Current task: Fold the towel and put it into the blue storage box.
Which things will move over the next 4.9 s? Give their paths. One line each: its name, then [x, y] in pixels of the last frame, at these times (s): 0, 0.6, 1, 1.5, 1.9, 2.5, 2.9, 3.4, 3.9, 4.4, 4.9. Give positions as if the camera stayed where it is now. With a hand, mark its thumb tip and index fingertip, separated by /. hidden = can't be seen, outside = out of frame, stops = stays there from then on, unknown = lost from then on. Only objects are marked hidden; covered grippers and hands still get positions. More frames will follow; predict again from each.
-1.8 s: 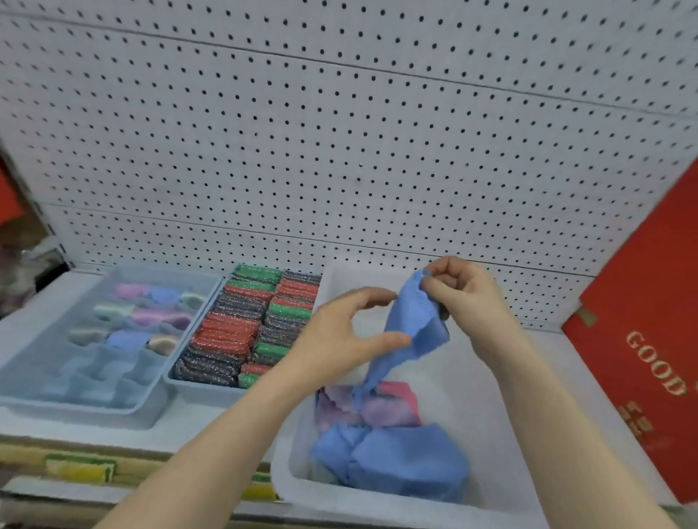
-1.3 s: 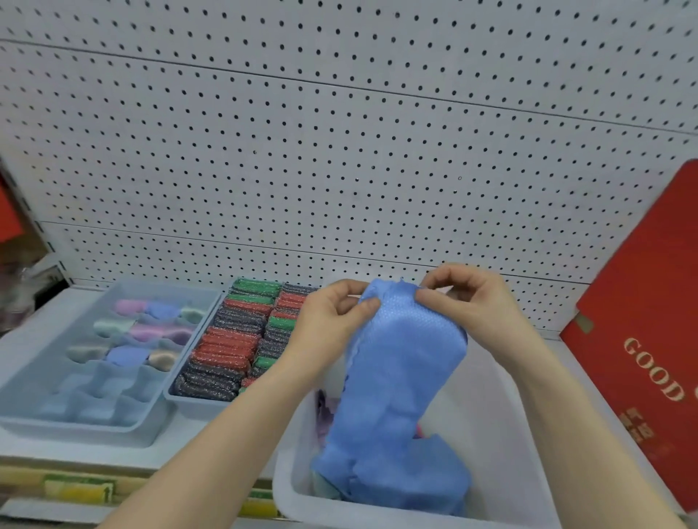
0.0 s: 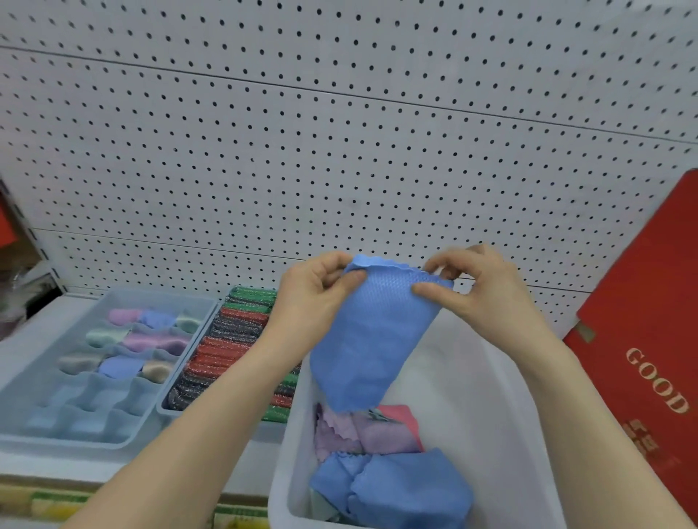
blue towel: [373, 327] [388, 327] [387, 329] [373, 321] [348, 286] [349, 285] [374, 346] [363, 306] [366, 309] [365, 317] [371, 295]
left hand: [358, 272]/[368, 271] [376, 270]/[370, 268] [395, 271]/[399, 261] [377, 283]/[378, 267] [335, 239]/[336, 235] [349, 240]/[355, 242] [354, 304]/[360, 291] [359, 282]/[358, 276] [349, 252]/[376, 264] [348, 260]/[346, 253] [362, 239]/[354, 240]
right hand: [415, 288]/[422, 272] [412, 257]/[425, 266] [401, 238]/[393, 236] [397, 255]/[401, 225] [361, 335]/[382, 311] [357, 309]/[359, 291] [381, 300]/[375, 298] [405, 249]/[398, 242] [386, 257]/[380, 256] [409, 257]/[408, 261] [402, 234]/[415, 246]

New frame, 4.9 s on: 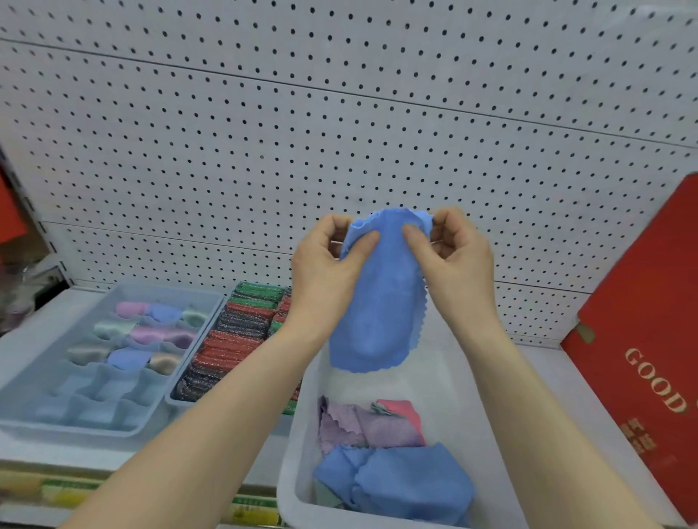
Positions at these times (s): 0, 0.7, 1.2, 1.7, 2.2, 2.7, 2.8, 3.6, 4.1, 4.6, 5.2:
blue towel: [380, 289] [374, 309] [362, 305] [367, 281] [360, 310] [379, 286] [371, 285] [377, 305] [361, 306] [375, 296] [374, 298]
left hand: [372, 235]/[364, 235] [375, 228]/[367, 238] [382, 234]/[374, 223] [362, 236]/[374, 228] [359, 260]/[359, 254] [359, 294]/[364, 283] [358, 286]/[364, 282] [364, 286]/[354, 260] [346, 288]/[346, 270] [365, 288]/[362, 275] [368, 289]/[367, 271]
right hand: [411, 230]/[423, 242] [389, 239]/[402, 248] [391, 235]/[368, 232] [382, 261]/[382, 238] [376, 293]/[364, 298] [400, 289]/[381, 278] [411, 290]/[393, 290] [408, 263]/[393, 248] [380, 313]/[361, 284] [385, 287]/[376, 286] [386, 271]/[386, 272]

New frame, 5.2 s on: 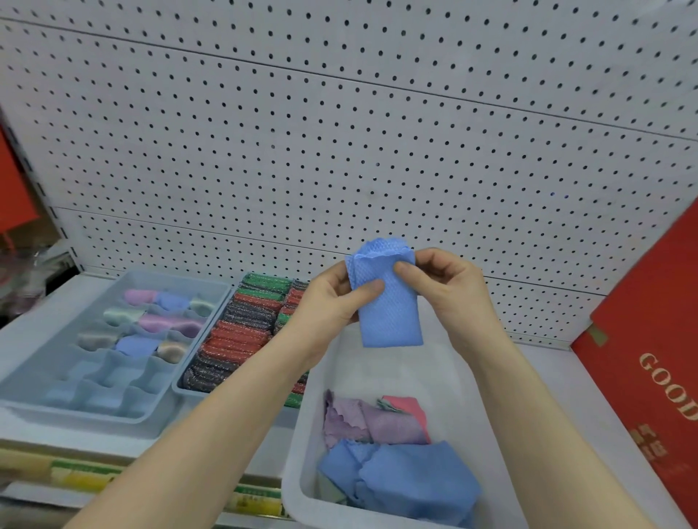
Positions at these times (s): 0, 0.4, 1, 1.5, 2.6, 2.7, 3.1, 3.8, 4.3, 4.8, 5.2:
blue towel: [386, 294] [385, 300] [377, 317] [343, 317] [68, 348] [66, 356] [62, 361] [73, 364] stops
light purple towel: [372, 423] [372, 423] [372, 423] [372, 423] [372, 423] [372, 423] [372, 423] [372, 423] [358, 424] [404, 343] [410, 332]
left hand: [378, 285]/[378, 266] [376, 287]/[380, 270] [368, 295]/[375, 298] [321, 314]/[327, 301] [39, 342]/[56, 325] [39, 342]/[56, 325] [40, 342]/[57, 326] [252, 340]/[269, 328] [328, 374]/[352, 364] [372, 346]/[351, 310] [394, 284]/[393, 281]
right hand: [398, 267]/[398, 269] [398, 268]/[398, 259] [412, 308]/[386, 309] [353, 315]/[348, 299] [76, 358]/[79, 356] [88, 360]/[85, 360] [74, 349]/[85, 350] [368, 347]/[362, 340] [359, 403]/[355, 387] [407, 334]/[401, 330] [428, 288]/[431, 248]

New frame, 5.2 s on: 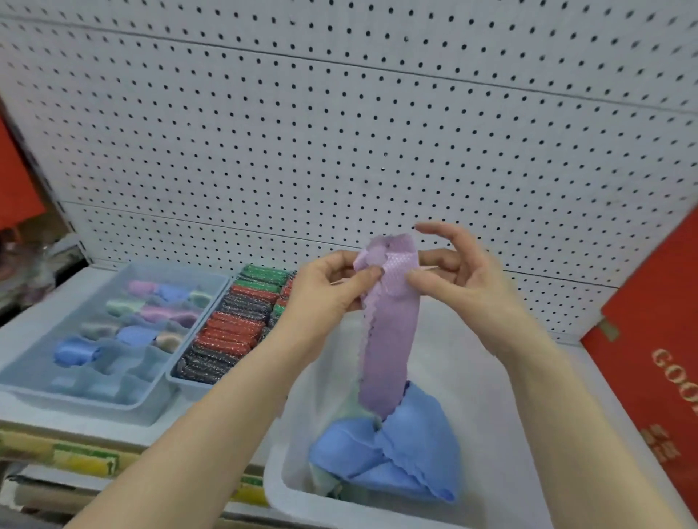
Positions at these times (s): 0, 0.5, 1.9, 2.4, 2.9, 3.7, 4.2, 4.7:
light purple towel: [389, 322] [372, 281] [372, 305] [372, 303] [377, 298] [375, 289] [378, 281] [388, 287]
left hand: [378, 273]/[376, 270] [389, 211]/[390, 206] [393, 237]/[406, 239] [388, 232]/[401, 249] [398, 221]/[381, 257] [391, 196]/[399, 216] [391, 214]/[406, 217] [400, 229]/[413, 216]
right hand: [411, 276]/[414, 235] [415, 206]/[418, 194] [406, 236]/[402, 223] [406, 244]/[401, 231] [403, 234]/[406, 224] [416, 209]/[417, 206] [411, 217]/[412, 215] [401, 207]/[400, 203]

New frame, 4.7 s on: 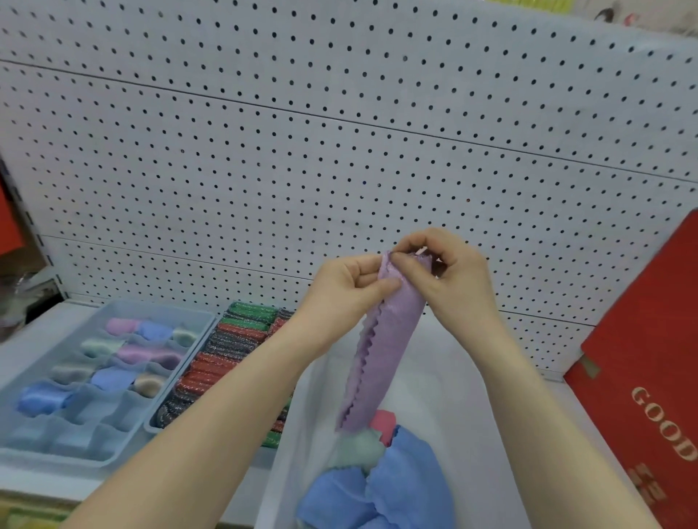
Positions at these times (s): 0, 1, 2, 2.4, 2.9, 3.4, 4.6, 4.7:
light purple towel: [384, 338] [389, 353] [389, 321] [380, 317] [374, 314] [354, 319] [377, 327] [375, 329]
left hand: [394, 278]/[406, 265] [374, 326]/[373, 327] [383, 286]/[388, 281] [379, 288]/[374, 291] [371, 288]/[369, 294] [346, 300]/[331, 279] [357, 301]/[373, 293] [357, 300]/[373, 292]
right hand: [395, 257]/[394, 254] [388, 320]/[382, 311] [412, 278]/[399, 272] [401, 279]/[393, 268] [397, 276]/[390, 270] [384, 327]/[366, 292] [391, 296]/[383, 296] [388, 296]/[381, 293]

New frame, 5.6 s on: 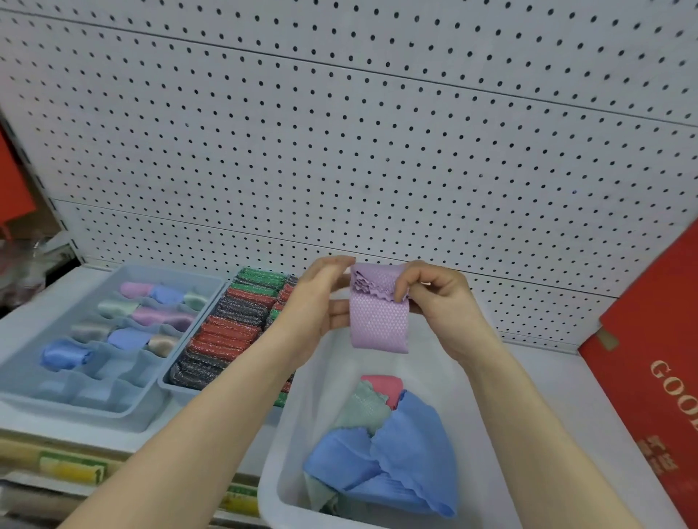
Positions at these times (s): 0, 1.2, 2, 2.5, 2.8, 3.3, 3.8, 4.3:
light purple towel: [380, 308] [380, 314] [371, 297] [357, 301] [292, 310] [102, 333] [95, 360] [100, 364]
left hand: [353, 262]/[366, 265] [355, 289]/[373, 285] [362, 281]/[358, 265] [329, 290]/[341, 281] [278, 316]/[281, 289] [24, 344]/[41, 318] [26, 350]/[59, 320] [60, 337]/[82, 318]
right hand: [407, 294]/[398, 301] [404, 295]/[396, 295] [382, 284]/[376, 274] [378, 302]/[354, 288] [306, 294]/[293, 291] [111, 344]/[112, 328] [105, 355]/[111, 346] [131, 335]/[138, 322]

